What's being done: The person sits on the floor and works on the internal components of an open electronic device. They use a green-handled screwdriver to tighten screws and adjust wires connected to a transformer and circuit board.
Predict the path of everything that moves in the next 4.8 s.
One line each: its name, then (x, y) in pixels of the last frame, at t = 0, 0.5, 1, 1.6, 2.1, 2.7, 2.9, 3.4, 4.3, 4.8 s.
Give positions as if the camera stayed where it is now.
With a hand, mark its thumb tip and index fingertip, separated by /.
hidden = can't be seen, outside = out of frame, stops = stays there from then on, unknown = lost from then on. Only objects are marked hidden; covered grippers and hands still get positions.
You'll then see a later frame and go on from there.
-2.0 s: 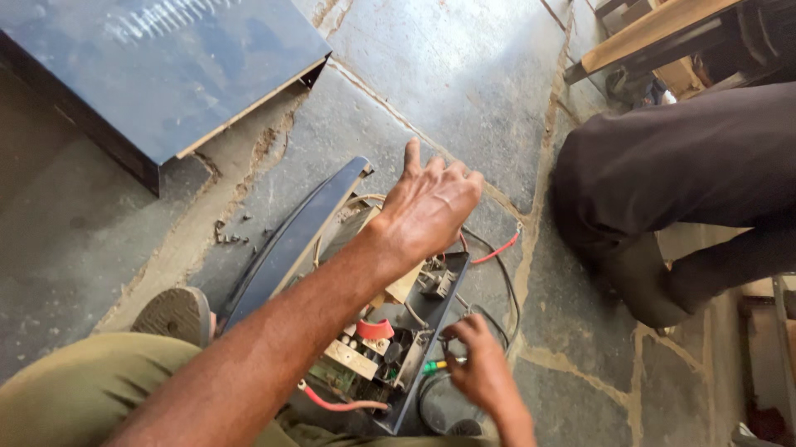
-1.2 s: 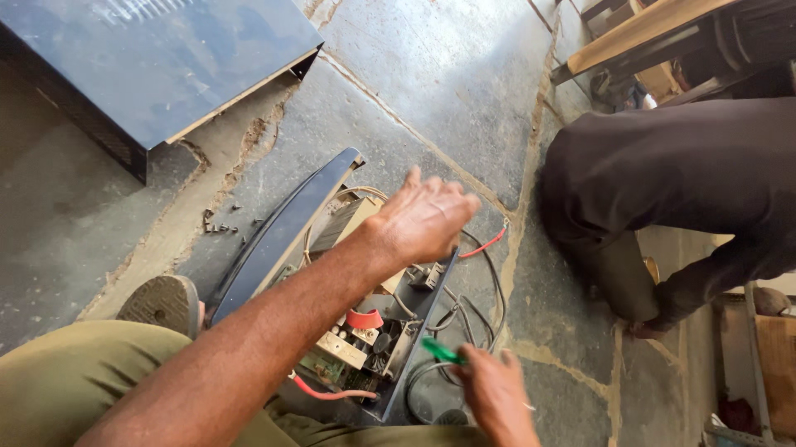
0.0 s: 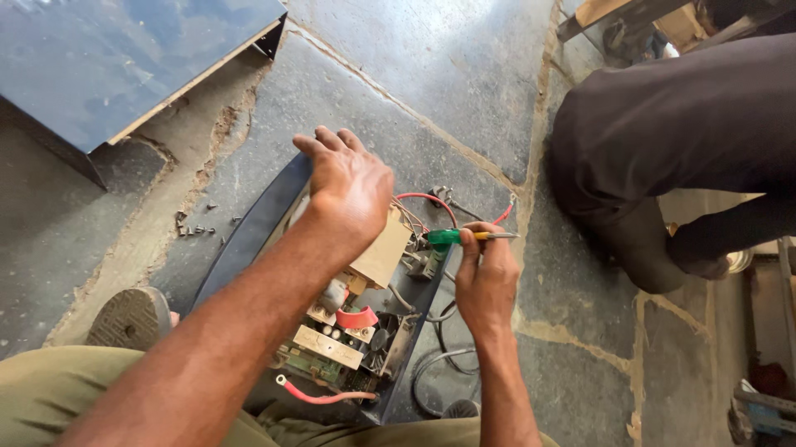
green-handled screwdriver: (463, 236) (485, 236) (453, 241) (461, 338) (409, 369) (402, 380) stops
left hand: (367, 194)/(357, 156) (366, 192)/(355, 160) (371, 188)/(359, 156) (411, 187)/(412, 131) (330, 227)/(332, 128) (298, 183)/(297, 123) (298, 184)/(295, 123) (308, 186)/(291, 125) (319, 175)/(271, 114) (302, 175)/(252, 109)
right hand: (467, 231)/(473, 229) (483, 233)/(487, 229) (458, 236)/(463, 230) (472, 300)/(465, 310) (408, 332)/(410, 349) (476, 252)/(476, 244) (445, 271)/(458, 257) (449, 261)/(451, 258) (423, 321)/(432, 333) (394, 354)/(405, 349)

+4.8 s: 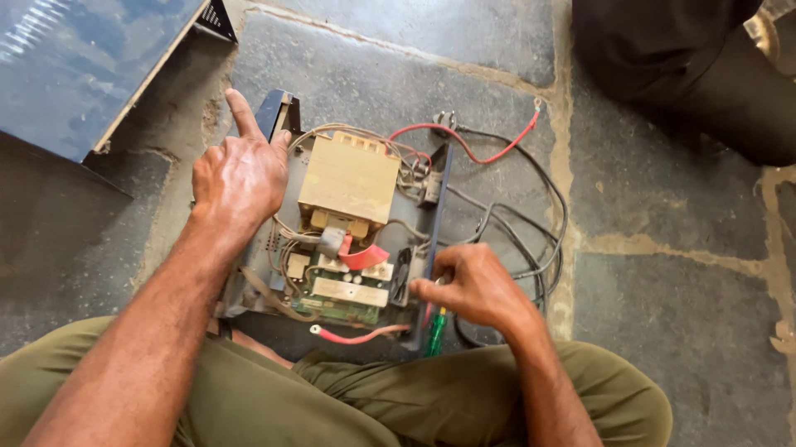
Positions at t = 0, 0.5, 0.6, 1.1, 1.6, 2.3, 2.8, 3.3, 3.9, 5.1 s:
green-handled screwdriver: (439, 320) (439, 320) (439, 320) (439, 320) (439, 320) (445, 308) (496, 290) (450, 293) (541, 265) (427, 264)
left hand: (286, 137)/(221, 89) (302, 123)/(233, 67) (307, 119)/(242, 64) (365, 159)/(360, 143) (371, 268)/(387, 265) (395, 260)/(412, 238) (381, 237)/(397, 210) (388, 250)/(400, 218) (400, 247)/(415, 210) (417, 275)/(433, 259)
right hand: (418, 286)/(434, 281) (426, 280)/(417, 257) (430, 266)/(424, 245) (461, 256)/(468, 253) (449, 264)/(445, 253) (438, 308)/(461, 301) (499, 285)/(513, 282) (439, 300)/(456, 289) (543, 278)/(560, 262) (439, 250)/(456, 232)

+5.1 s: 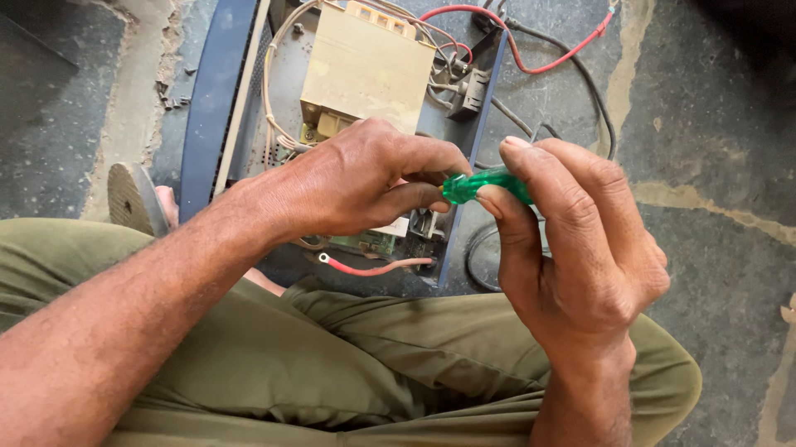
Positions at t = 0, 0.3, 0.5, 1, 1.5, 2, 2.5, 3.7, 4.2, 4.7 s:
green-handled screwdriver: (465, 189) (464, 192) (464, 196) (469, 199) (462, 183) (458, 183) (463, 172) (431, 151) (417, 65) (403, 47)
left hand: (442, 202)/(465, 184) (440, 203)/(448, 189) (445, 216)/(436, 187) (442, 212)/(464, 194) (451, 216)/(431, 172) (442, 209)/(450, 161) (435, 203)/(446, 173) (414, 197)/(412, 168) (417, 119)/(402, 72) (415, 116)/(400, 68)
right hand: (486, 172)/(520, 148) (481, 176)/(513, 147) (467, 194)/(489, 145) (475, 199)/(506, 180) (438, 187)/(500, 113) (425, 192)/(451, 146) (438, 197)/(467, 118) (420, 203)/(420, 171) (416, 201)/(426, 183) (420, 191)/(429, 178)

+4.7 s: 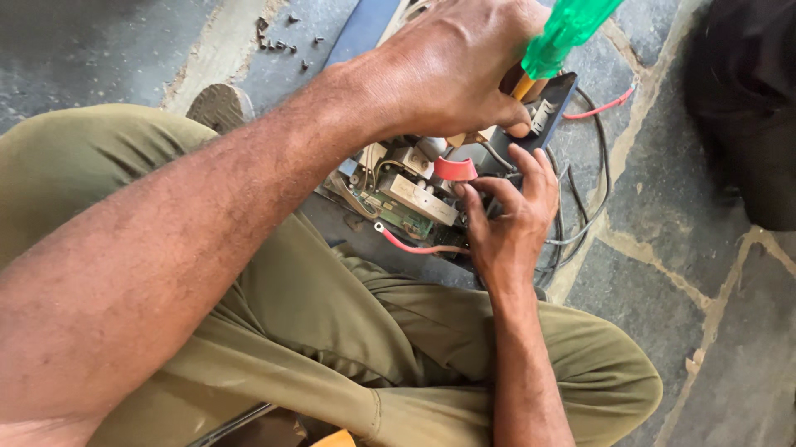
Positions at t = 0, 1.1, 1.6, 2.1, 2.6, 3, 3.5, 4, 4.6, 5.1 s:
green-handled screwdriver: (537, 65) (514, 42) (502, 112) (531, 111) (562, 94) (580, 85) (578, 91) (573, 91) (569, 89) (579, 82)
left hand: (516, 123)/(522, 80) (504, 112)/(498, 77) (494, 177)/(477, 143) (499, 147)/(504, 133) (509, 139)/(511, 115) (518, 122)/(528, 97) (514, 129)/(520, 103) (514, 129)/(516, 103) (509, 126)/(516, 102) (509, 98)/(516, 96)
right hand: (465, 190)/(476, 181) (548, 190)/(561, 183) (503, 216)/(515, 212) (472, 196)/(482, 192) (448, 195)/(458, 189) (451, 196)/(461, 191) (451, 194)/(466, 188) (455, 192)/(467, 189) stops

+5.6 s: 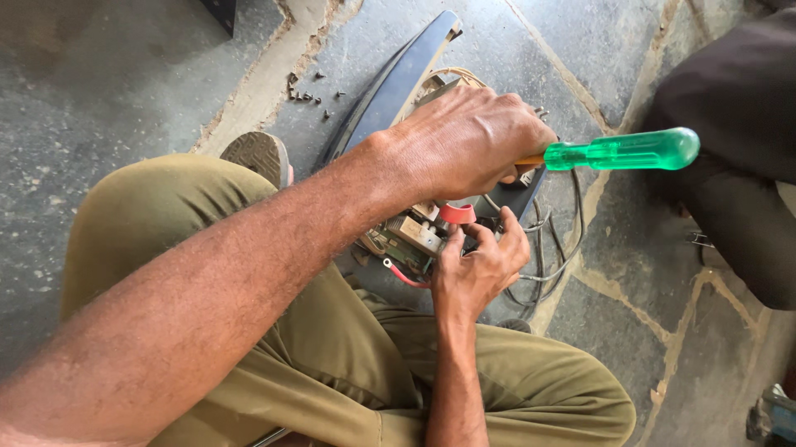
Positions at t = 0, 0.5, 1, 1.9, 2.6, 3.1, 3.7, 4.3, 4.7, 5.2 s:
green-handled screwdriver: (565, 156) (555, 145) (515, 149) (507, 219) (493, 239) (493, 232) (498, 228) (492, 235) (498, 226) (495, 226)
left hand: (510, 161)/(511, 158) (507, 163)/(521, 153) (498, 180)/(493, 164) (488, 220)/(504, 207) (475, 148)/(487, 152) (472, 149)/(488, 148) (486, 134)/(500, 130) (509, 127)/(522, 123) (465, 121)/(466, 119) (437, 145)/(441, 123)
right hand: (454, 232)/(466, 230) (528, 246)/(543, 235) (496, 260)/(493, 252) (562, 232)/(628, 193) (483, 242)/(554, 241) (485, 233)/(557, 227) (498, 220)/(562, 220) (502, 238)/(569, 233) (600, 230)/(565, 228) (633, 205)/(572, 243)

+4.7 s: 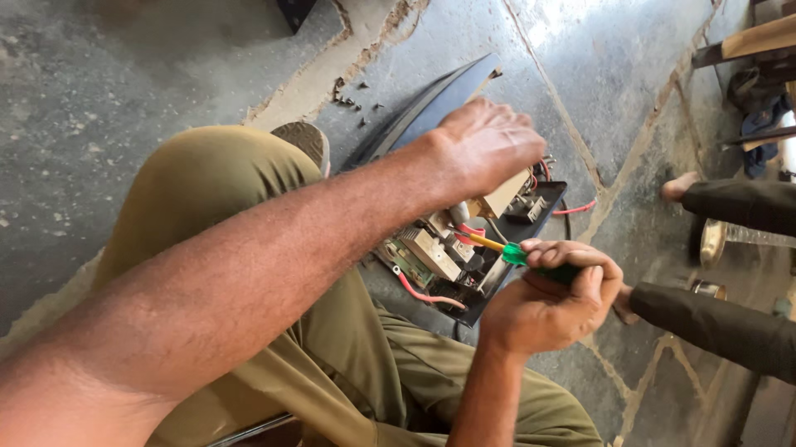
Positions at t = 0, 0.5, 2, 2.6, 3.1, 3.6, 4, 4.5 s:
left hand: (488, 155)/(490, 153) (459, 171)/(465, 153) (481, 244)/(473, 230) (478, 169)/(489, 169) (455, 214)/(481, 191) (453, 197)/(474, 180) (449, 169)/(465, 157) (453, 192)/(471, 169)
right hand: (605, 271)/(574, 264) (636, 254)/(577, 279) (599, 272)/(553, 271) (544, 252)/(556, 255) (513, 278)/(525, 253) (521, 283)/(540, 258) (525, 284)/(543, 258) (524, 276)/(542, 251)

